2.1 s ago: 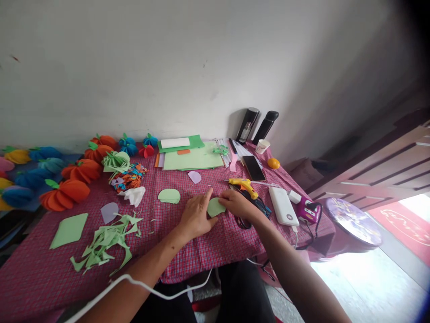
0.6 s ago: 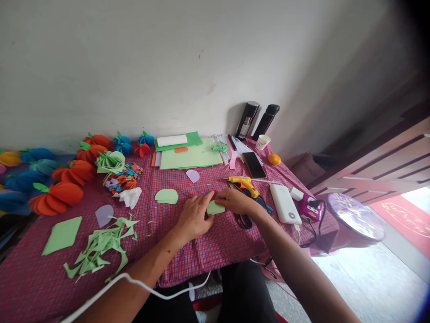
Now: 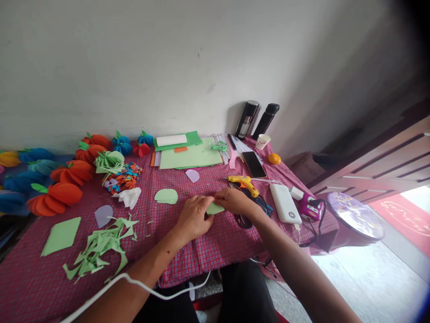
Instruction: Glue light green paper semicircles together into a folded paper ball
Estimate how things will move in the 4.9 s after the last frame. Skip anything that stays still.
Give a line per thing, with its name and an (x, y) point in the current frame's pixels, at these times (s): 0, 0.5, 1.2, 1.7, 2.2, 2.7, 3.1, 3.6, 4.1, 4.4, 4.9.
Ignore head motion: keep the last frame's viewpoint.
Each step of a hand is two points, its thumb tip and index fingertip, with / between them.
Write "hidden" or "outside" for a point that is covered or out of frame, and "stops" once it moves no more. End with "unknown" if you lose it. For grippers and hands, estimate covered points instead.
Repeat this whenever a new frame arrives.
light green glued paper semicircle stack: (215, 208) (215, 209) (215, 209) (217, 208) (217, 208) (214, 207) (215, 210) (218, 212) (217, 211) (215, 211) (205, 208)
left hand: (210, 215)/(215, 202) (210, 215)/(215, 206) (209, 215)/(213, 207) (209, 215)/(211, 213) (209, 215)/(211, 216) (214, 217)/(212, 218) (215, 219)/(211, 220) (214, 219)/(213, 219) (210, 214)/(211, 213) (213, 217)/(212, 205) (203, 213)/(201, 204)
right hand: (215, 200)/(216, 205) (214, 200)/(214, 204) (218, 201)/(214, 205) (219, 203)/(215, 206) (219, 205)/(217, 207) (220, 204)/(218, 192) (215, 200)/(222, 190) (237, 202)/(233, 201) (239, 203)/(239, 205) (235, 208)/(236, 206) (233, 204)/(231, 200)

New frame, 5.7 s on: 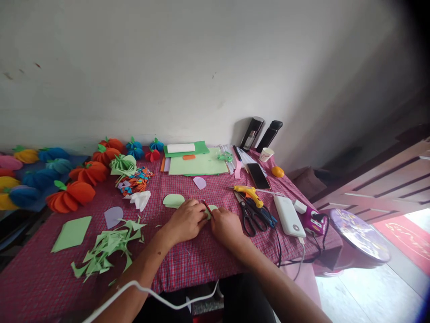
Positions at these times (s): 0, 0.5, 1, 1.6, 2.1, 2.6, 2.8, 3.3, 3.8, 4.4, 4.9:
red pencil: (207, 207) (216, 207) (208, 208) (216, 216) (214, 222) (225, 229) (229, 220) (225, 220) (231, 207) hidden hidden
left hand: (208, 221)/(207, 222) (206, 219)/(206, 222) (203, 217)/(205, 220) (204, 206)/(212, 208) (203, 206)/(212, 208) (195, 198)/(205, 194) (198, 203)/(204, 199) (208, 218)/(213, 213) (199, 206)/(206, 208) (188, 196)/(199, 191) (172, 191)/(175, 189)
right hand: (214, 217)/(215, 219) (222, 216)/(223, 214) (217, 217)/(217, 217) (216, 223)/(211, 216) (212, 230)/(209, 224) (229, 237)/(221, 230) (233, 228)/(225, 220) (223, 228)/(222, 218) (233, 218)/(231, 213) (212, 206)/(209, 198) (216, 206)/(215, 210)

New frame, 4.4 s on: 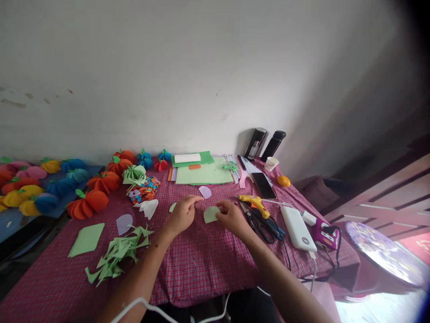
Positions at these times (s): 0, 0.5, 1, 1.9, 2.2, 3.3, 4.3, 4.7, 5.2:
light green paper semicircle: hidden hidden (183, 211) (180, 204) (187, 202) (201, 226) (196, 231) (195, 227) (199, 233)
yellow hot glue gun: (255, 203) (255, 203) (255, 203) (255, 203) (255, 203) (255, 203) (257, 195) (241, 205) (228, 209)
left hand: (194, 205)/(206, 201) (179, 200)/(182, 198) (178, 212)/(184, 206) (179, 206)/(182, 202) (189, 205)/(189, 204) (196, 226)/(199, 227) (190, 231)/(194, 232) (190, 228)/(191, 228) (194, 230)/(196, 232)
right hand: (217, 216)/(215, 207) (222, 216)/(221, 219) (216, 228)/(218, 235) (209, 244)/(198, 240) (219, 223)/(215, 223) (223, 225)/(214, 208) (259, 207)/(260, 205) (238, 212)/(239, 216) (230, 218)/(225, 215)

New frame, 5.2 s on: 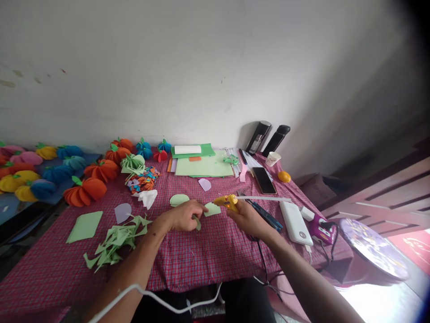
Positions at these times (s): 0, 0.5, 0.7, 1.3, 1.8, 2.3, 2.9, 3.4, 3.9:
yellow hot glue gun: (228, 202) (224, 203) (224, 203) (231, 204) (235, 208) (227, 211) (222, 210) (221, 205) (221, 206)
right hand: (230, 211)/(225, 207) (226, 213)/(218, 208) (226, 212)/(222, 210) (233, 212)/(229, 210) (238, 217)/(237, 219) (230, 221)/(227, 220) (225, 219)/(223, 220) (224, 215)/(217, 211) (223, 215)/(217, 211)

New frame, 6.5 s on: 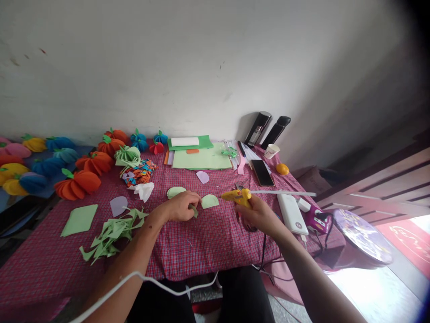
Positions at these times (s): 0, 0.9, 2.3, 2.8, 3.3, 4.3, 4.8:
light green paper semicircle: (194, 211) (198, 202) (210, 199) (210, 200) (209, 200) hidden hidden
red pencil: (237, 216) (237, 216) (237, 216) (237, 216) (237, 216) (237, 216) (240, 197)
yellow hot glue gun: (239, 196) (256, 190) stops
left hand: (190, 211)/(191, 211) (199, 200)/(198, 204) (205, 199)/(205, 196) (205, 200)/(205, 197) (204, 200)/(206, 198) (203, 205)/(212, 206) (207, 211)/(210, 210)
right hand: (237, 206)/(238, 206) (259, 188)/(262, 194) (215, 196)/(217, 201) (215, 197)/(217, 201) (216, 197)/(217, 201) (241, 201)/(241, 205) (237, 203)/(239, 205)

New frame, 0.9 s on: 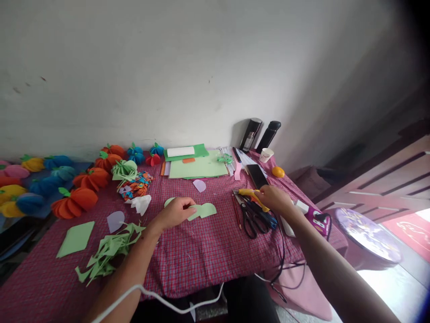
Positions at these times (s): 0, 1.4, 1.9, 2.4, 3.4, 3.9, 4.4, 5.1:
light green paper semicircle: (195, 212) (207, 208) (207, 208) (207, 208) hidden hidden hidden hidden
red pencil: (236, 214) (236, 214) (236, 214) (236, 214) (236, 214) (231, 205) (203, 206) (217, 201)
left hand: (195, 210)/(194, 213) (202, 208)/(202, 205) (202, 208)/(202, 205) (201, 209)/(203, 206) (200, 214)/(209, 214) (204, 220)/(207, 219) (205, 221)/(206, 221) (201, 216)/(207, 216)
right hand: (255, 192)/(259, 199) (212, 204)/(215, 209) (212, 205)/(214, 209) (213, 205)/(215, 209) (237, 208)/(238, 211) (235, 209)/(237, 212) (214, 216)/(214, 218) (222, 210)/(223, 213)

